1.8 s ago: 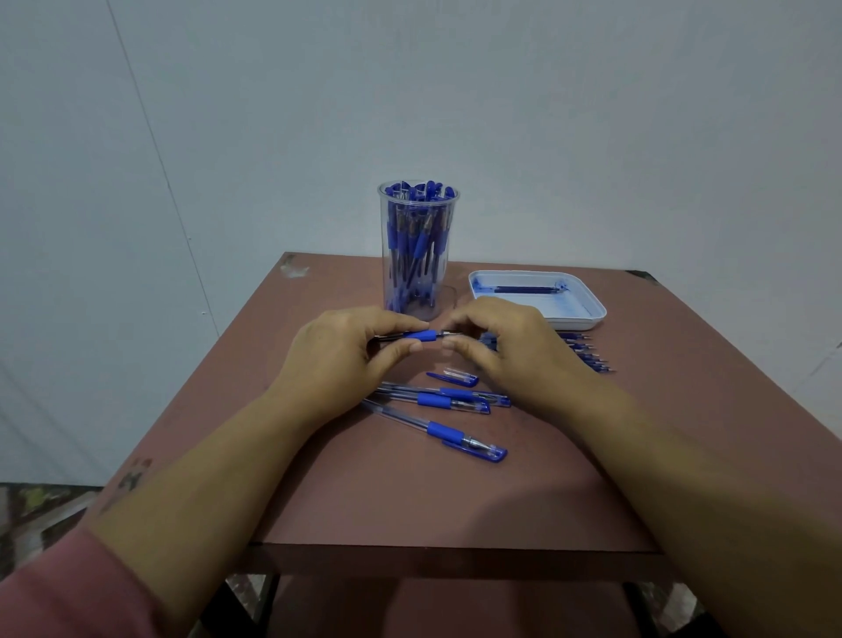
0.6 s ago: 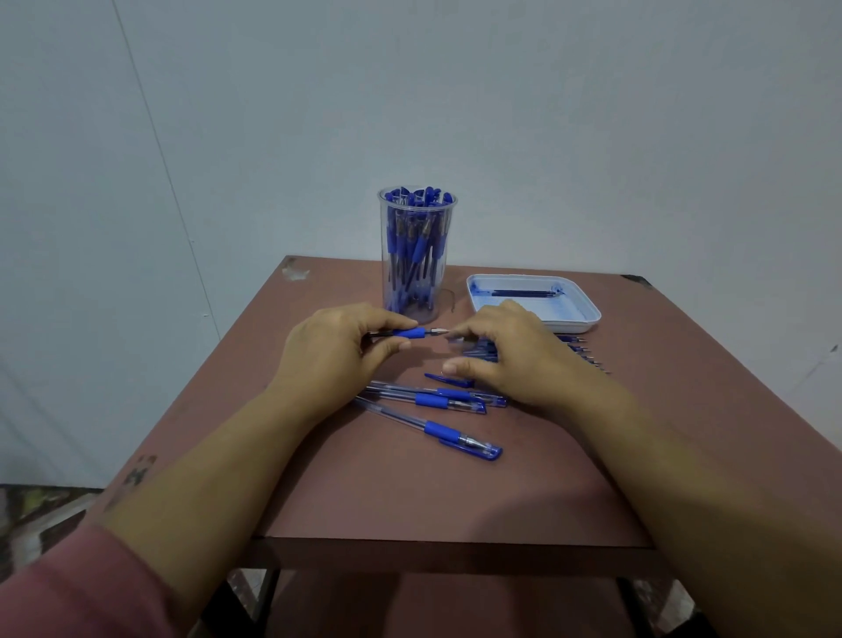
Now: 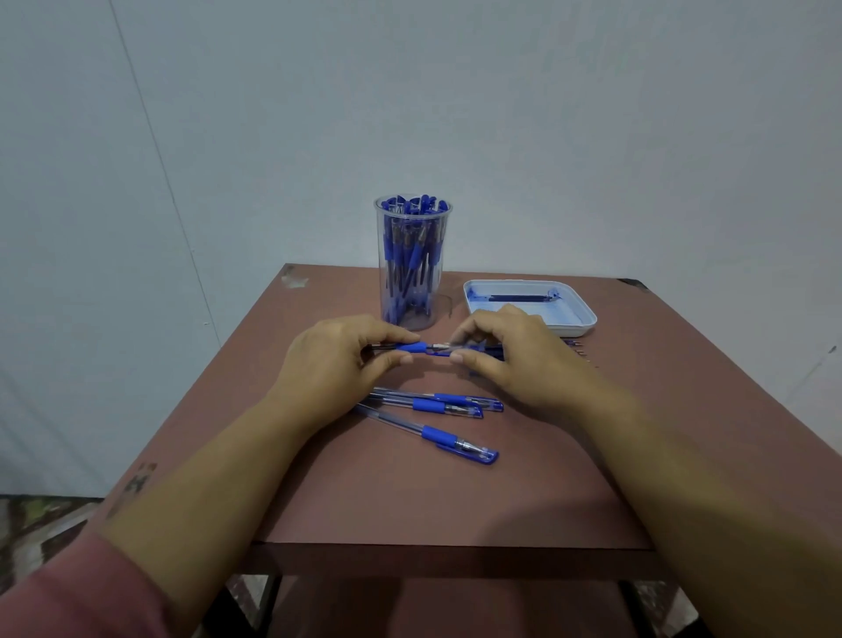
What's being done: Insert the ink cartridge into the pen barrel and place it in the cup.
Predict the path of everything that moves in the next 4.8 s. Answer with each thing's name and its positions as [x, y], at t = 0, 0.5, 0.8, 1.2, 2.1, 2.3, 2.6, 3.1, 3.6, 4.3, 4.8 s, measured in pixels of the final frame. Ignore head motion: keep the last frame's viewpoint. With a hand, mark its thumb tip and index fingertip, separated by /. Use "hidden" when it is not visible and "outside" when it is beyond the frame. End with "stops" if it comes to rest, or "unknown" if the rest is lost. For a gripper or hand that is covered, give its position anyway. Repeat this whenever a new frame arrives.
blue grip pen: [399, 347] [417, 345] [458, 316] [486, 182] [407, 246] hidden hidden hidden hidden hidden hidden
blue grip pen: [437, 397] [437, 397] [437, 397] [437, 397] [437, 397] [437, 397] [437, 397] [429, 397] [418, 350] [389, 345] [391, 360]
blue grip pen: [429, 434] [429, 434] [429, 434] [429, 434] [429, 434] [429, 434] [429, 434] [426, 418] stops
clear pen cap with blue clip: hidden hidden hidden hidden hidden hidden hidden hidden hidden [481, 333] [450, 383]
left hand: [410, 355]/[418, 333] [424, 352]/[426, 327] [424, 395]/[401, 321] [425, 426]/[411, 371] [423, 425]/[411, 369] [423, 425]/[411, 369] [423, 425]/[409, 371] [417, 418]/[407, 371] [422, 377]/[415, 327] [389, 348]/[421, 325] [407, 369]/[418, 344]
right hand: [448, 353]/[448, 349] [440, 347]/[441, 342] [483, 303]/[484, 298] [530, 165]/[566, 146] [397, 211]/[402, 218] [404, 221]/[410, 198] [453, 371]/[448, 358] [483, 384]/[463, 375] [470, 348]/[457, 343] [488, 331]/[482, 332] [448, 346]/[434, 348]

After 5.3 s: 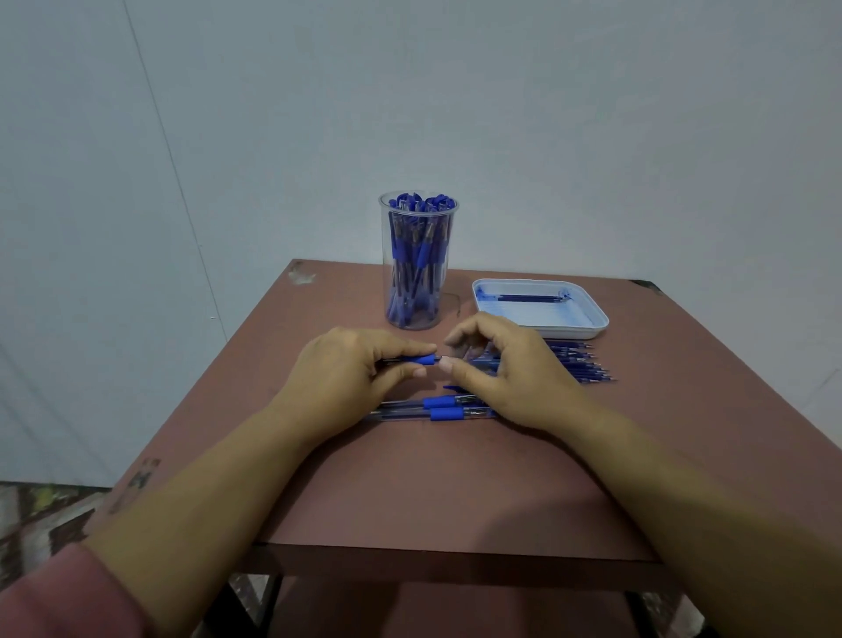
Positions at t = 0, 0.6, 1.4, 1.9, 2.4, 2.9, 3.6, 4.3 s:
blue grip pen: [408, 359] [405, 354] [403, 353] [390, 348] [394, 348] [396, 348] [394, 349] [381, 343]
left hand: [423, 369]/[435, 344] [424, 362]/[434, 338] [424, 361]/[432, 337] [409, 353]/[418, 329] [414, 355]/[424, 332] [416, 357]/[426, 333] [414, 357]/[424, 335] [399, 350]/[407, 330]
right hand: [442, 358]/[444, 348] [439, 361]/[442, 351] [446, 338]/[446, 360] [464, 354]/[452, 356] [446, 348]/[433, 329] [447, 355]/[435, 339] [461, 349]/[447, 338] [518, 313]/[508, 308]

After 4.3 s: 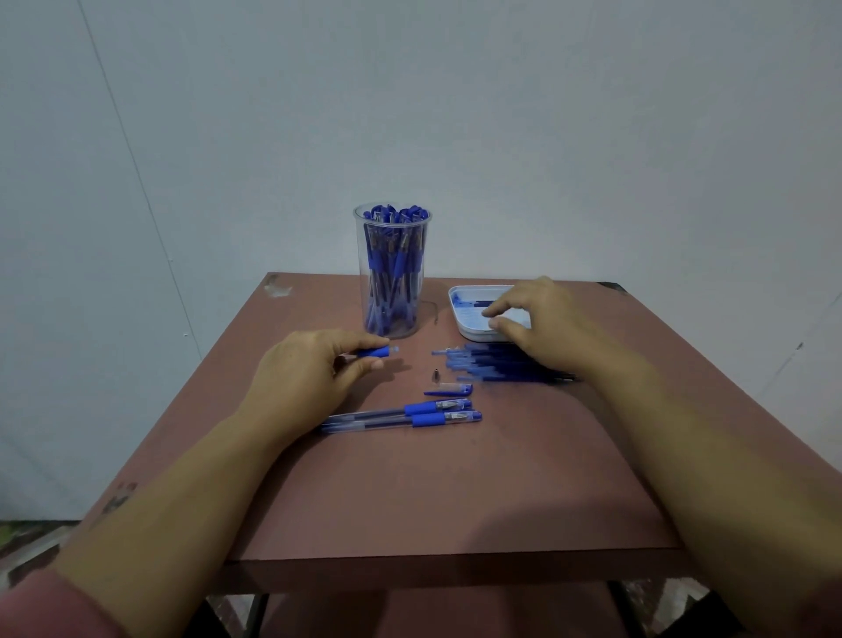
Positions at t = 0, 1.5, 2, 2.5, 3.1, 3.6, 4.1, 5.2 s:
metal pen tip cone: [435, 376] [435, 376] [435, 376] [435, 376] [435, 376] [435, 376] [432, 352] [412, 349]
blue ink cartridge: hidden [471, 334] [442, 350] [424, 362] [434, 353] [417, 357] hidden hidden
left hand: [379, 359]/[386, 339] [382, 358]/[390, 336] [380, 356]/[386, 336] [388, 372]/[400, 351] [386, 367]/[397, 345] [391, 368]/[398, 345] [386, 362]/[394, 340] [392, 358]/[397, 337]
right hand: [493, 318]/[483, 313] [459, 336]/[453, 336] [444, 351]/[438, 353] [427, 365]/[414, 355] [443, 360]/[444, 346] [428, 356]/[410, 348] [431, 353]/[427, 356] [417, 349]/[412, 341]

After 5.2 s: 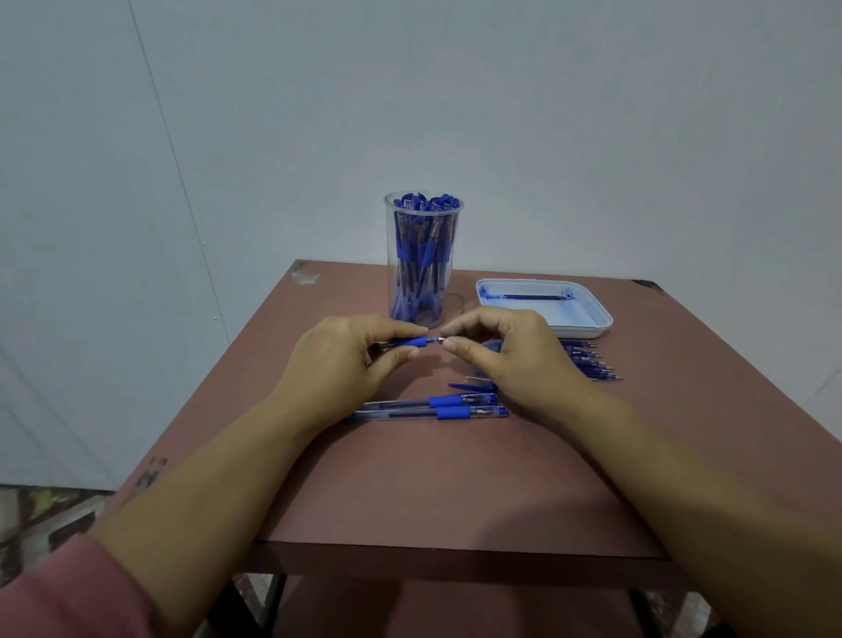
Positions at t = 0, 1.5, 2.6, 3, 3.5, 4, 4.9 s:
blue grip pen: [399, 343] [406, 350] [398, 343] [395, 344] [416, 351] [483, 267] [428, 208]
clear pen cap with blue clip: [474, 385] [474, 385] [468, 382] [469, 351] hidden hidden hidden
left hand: [418, 348]/[424, 328] [427, 356]/[434, 333] [413, 348]/[419, 327] [412, 351]/[417, 330] [430, 358]/[439, 336] [423, 422]/[404, 359] [424, 422]/[408, 362]
right hand: [445, 341]/[439, 332] [445, 351]/[442, 346] [462, 380]/[456, 372] [464, 354]/[466, 347] [438, 353]/[437, 346] [519, 266]/[517, 263] [433, 175]/[428, 159]

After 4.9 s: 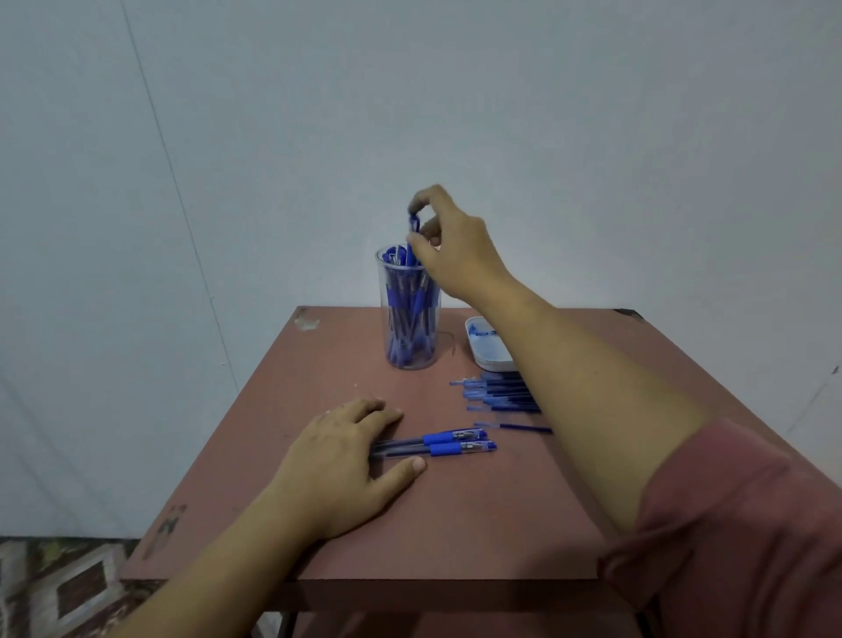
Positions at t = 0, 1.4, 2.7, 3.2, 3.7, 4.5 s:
blue grip pen: [426, 439] [425, 393] [410, 397] stops
clear pen cap with blue clip: hidden hidden [466, 404] [463, 427] stops
left hand: [418, 458]/[402, 402] [430, 435]/[416, 378] [417, 403]/[430, 385] stops
right hand: [417, 235]/[411, 222] [463, 386]/[455, 386] [464, 406]/[471, 398] [453, 384]/[463, 402] [443, 401]/[440, 394] [440, 403]/[436, 383]

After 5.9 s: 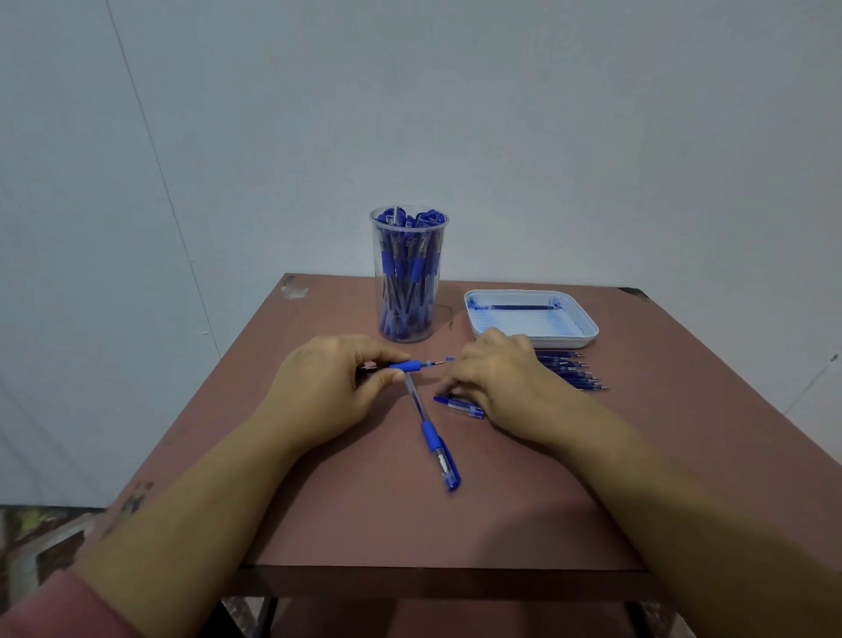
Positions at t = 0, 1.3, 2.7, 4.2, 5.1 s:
blue ink cartridge: hidden [455, 368] [505, 308] [467, 360] [457, 373]
left hand: [400, 371]/[409, 356] [415, 378]/[426, 361] [414, 375]/[421, 358] [403, 370]/[415, 352] [414, 380]/[422, 364]
right hand: [447, 380]/[429, 386] [458, 371]/[447, 356] [510, 303]/[506, 297] [480, 366]/[470, 359] [456, 377]/[444, 365]

